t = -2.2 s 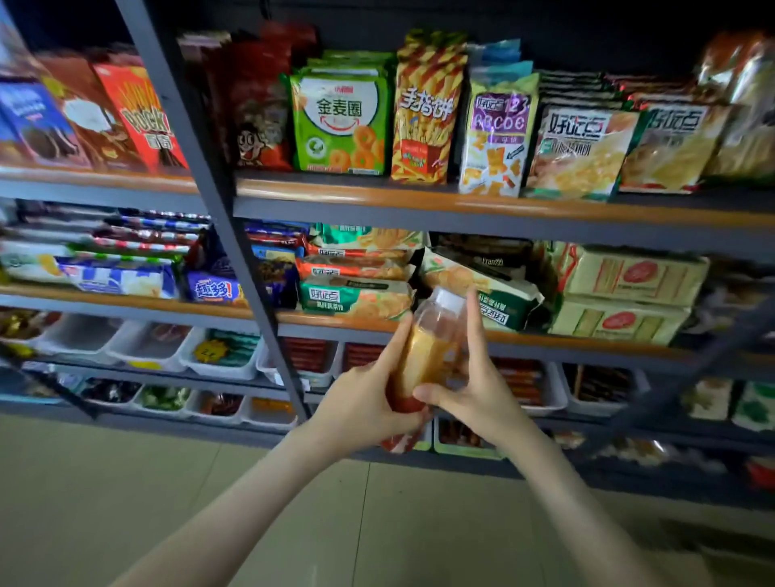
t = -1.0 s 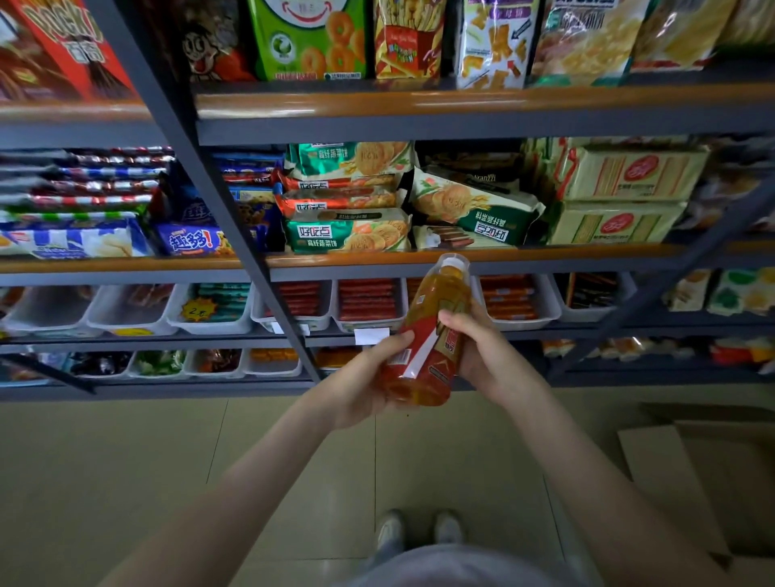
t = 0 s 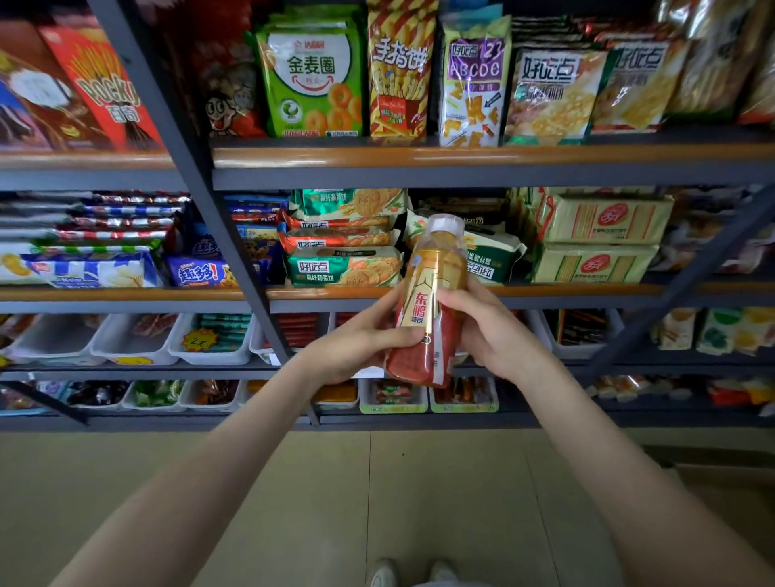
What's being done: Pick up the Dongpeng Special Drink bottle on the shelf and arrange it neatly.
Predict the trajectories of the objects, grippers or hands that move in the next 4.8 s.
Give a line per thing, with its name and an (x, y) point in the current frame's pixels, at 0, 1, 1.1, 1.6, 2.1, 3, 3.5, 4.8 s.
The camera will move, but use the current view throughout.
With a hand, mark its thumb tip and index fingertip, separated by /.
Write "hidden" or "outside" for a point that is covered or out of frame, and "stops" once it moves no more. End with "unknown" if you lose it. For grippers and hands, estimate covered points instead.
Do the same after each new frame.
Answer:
gold and red Dongpeng drink bottle: (430, 303) (466, 83) outside outside outside stops
left hand: (425, 334)/(423, 285) (419, 146)/(405, 37) (450, 48)/outside outside outside outside outside outside
right hand: (431, 296)/(425, 273) (403, 124)/(533, 20) outside outside outside outside outside outside

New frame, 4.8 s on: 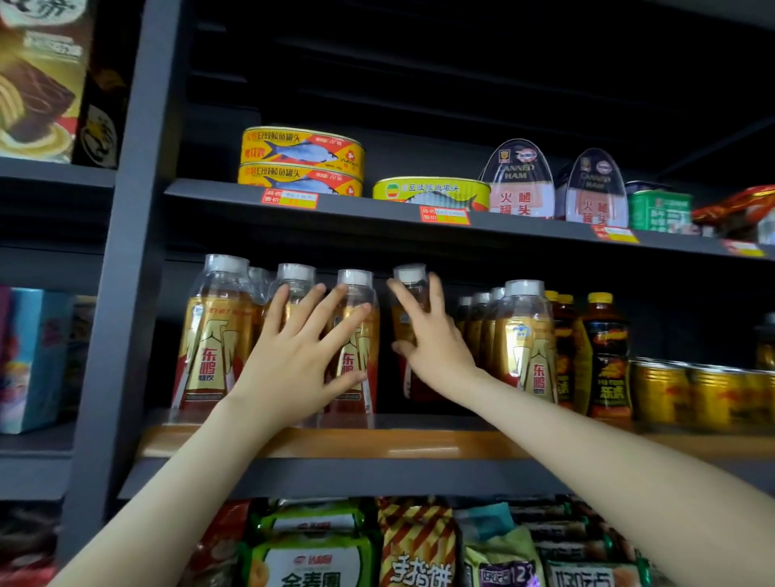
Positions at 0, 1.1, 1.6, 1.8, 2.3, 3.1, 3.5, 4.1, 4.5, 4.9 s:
gold and red Dongpeng drink bottle: (414, 333) hidden hidden hidden hidden hidden hidden (522, 359) (394, 357) (406, 352)

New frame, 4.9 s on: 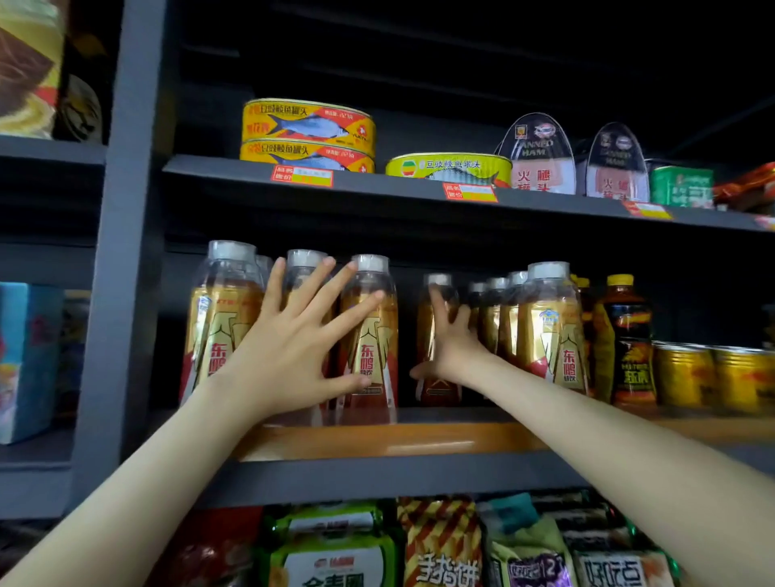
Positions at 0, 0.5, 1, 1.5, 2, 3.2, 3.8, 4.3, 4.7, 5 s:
gold and red Dongpeng drink bottle: (368, 339) (368, 339) (368, 339) (369, 332) (453, 294) hidden hidden hidden hidden hidden
left hand: (370, 372)/(375, 290) (374, 371)/(375, 291) (365, 352)/(364, 290) (321, 359)/(321, 319) (383, 423)/(364, 332) unknown
right hand: (413, 372)/(431, 281) (424, 380)/(421, 289) (422, 315)/(415, 261) (339, 350)/(368, 259) (406, 352)/(459, 240) unknown

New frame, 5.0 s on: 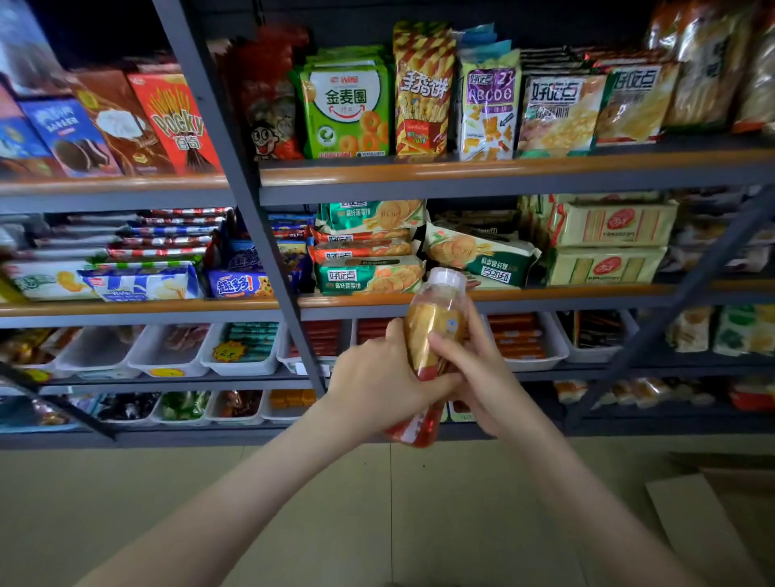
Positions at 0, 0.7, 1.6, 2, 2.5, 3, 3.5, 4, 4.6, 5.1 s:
gold and red Dongpeng drink bottle: (431, 355) (448, 245) outside outside outside outside outside stops
gold and red Dongpeng drink bottle: outside outside outside outside outside outside outside outside (414, 127) (412, 372)
left hand: (457, 364)/(407, 327) (435, 266)/(429, 202) outside outside outside outside outside outside (429, 221)/(371, 126) (434, 412)/(393, 339)
right hand: (426, 337)/(442, 287) (436, 261)/(493, 157) outside outside outside outside outside outside (398, 194)/(434, 20) (427, 368)/(413, 318)

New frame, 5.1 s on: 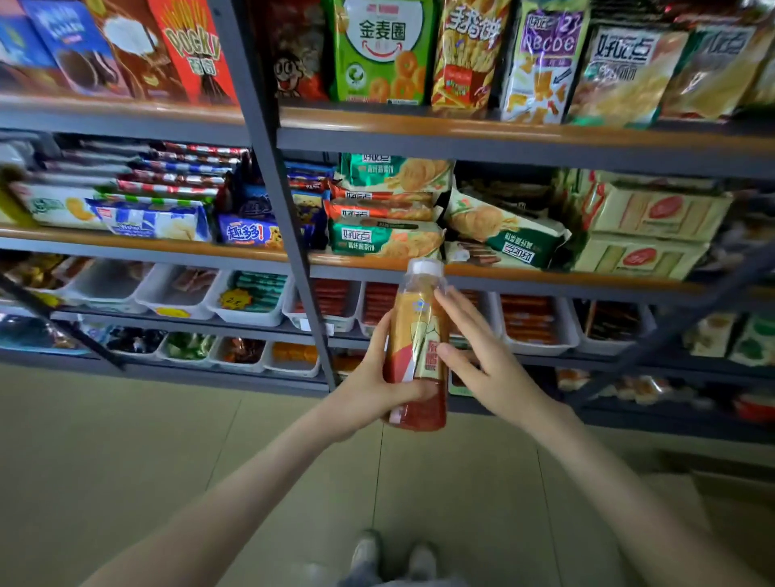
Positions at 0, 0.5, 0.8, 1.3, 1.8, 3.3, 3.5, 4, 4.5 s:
gold and red Dongpeng drink bottle: (419, 346) (395, 334) (403, 337) (409, 291) (435, 310) outside outside outside outside
left hand: (438, 389)/(403, 308) (349, 327)/(370, 395) (345, 369)/(380, 312) (430, 325)/(400, 269) (457, 305)/(422, 286) (474, 14)/outside outside outside outside
right hand: (435, 344)/(428, 289) (376, 364)/(392, 320) (412, 303)/(394, 303) (434, 295)/(420, 290) (425, 288)/(439, 267) outside outside outside outside

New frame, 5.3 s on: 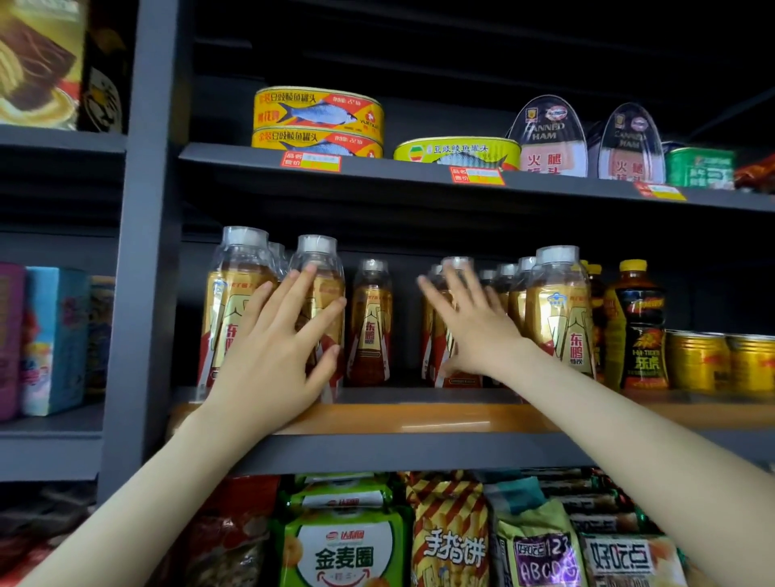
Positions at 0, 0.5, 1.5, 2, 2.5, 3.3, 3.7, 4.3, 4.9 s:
gold and red Dongpeng drink bottle: (434, 324) (434, 324) (440, 321) (426, 322) (419, 302) (419, 302) hidden hidden hidden
gold and red Dongpeng drink bottle: (458, 324) (457, 322) (474, 314) (474, 314) (474, 314) (474, 314) hidden hidden hidden
gold and red Dongpeng drink bottle: (371, 323) (371, 323) (371, 323) (371, 323) (370, 323) (389, 301) (422, 272) outside hidden
left hand: (334, 342)/(335, 300) (334, 342)/(332, 299) (329, 341)/(323, 292) (329, 341)/(326, 292) (322, 337)/(309, 257) (318, 333)/(315, 267) (371, 358)/(350, 270) outside unknown
right hand: (437, 371)/(422, 271) (441, 380)/(418, 315) (435, 351)/(428, 323) (410, 331)/(390, 290) (348, 322)/(356, 258) (387, 316)/(360, 243) (410, 324)/(392, 236) outside unknown

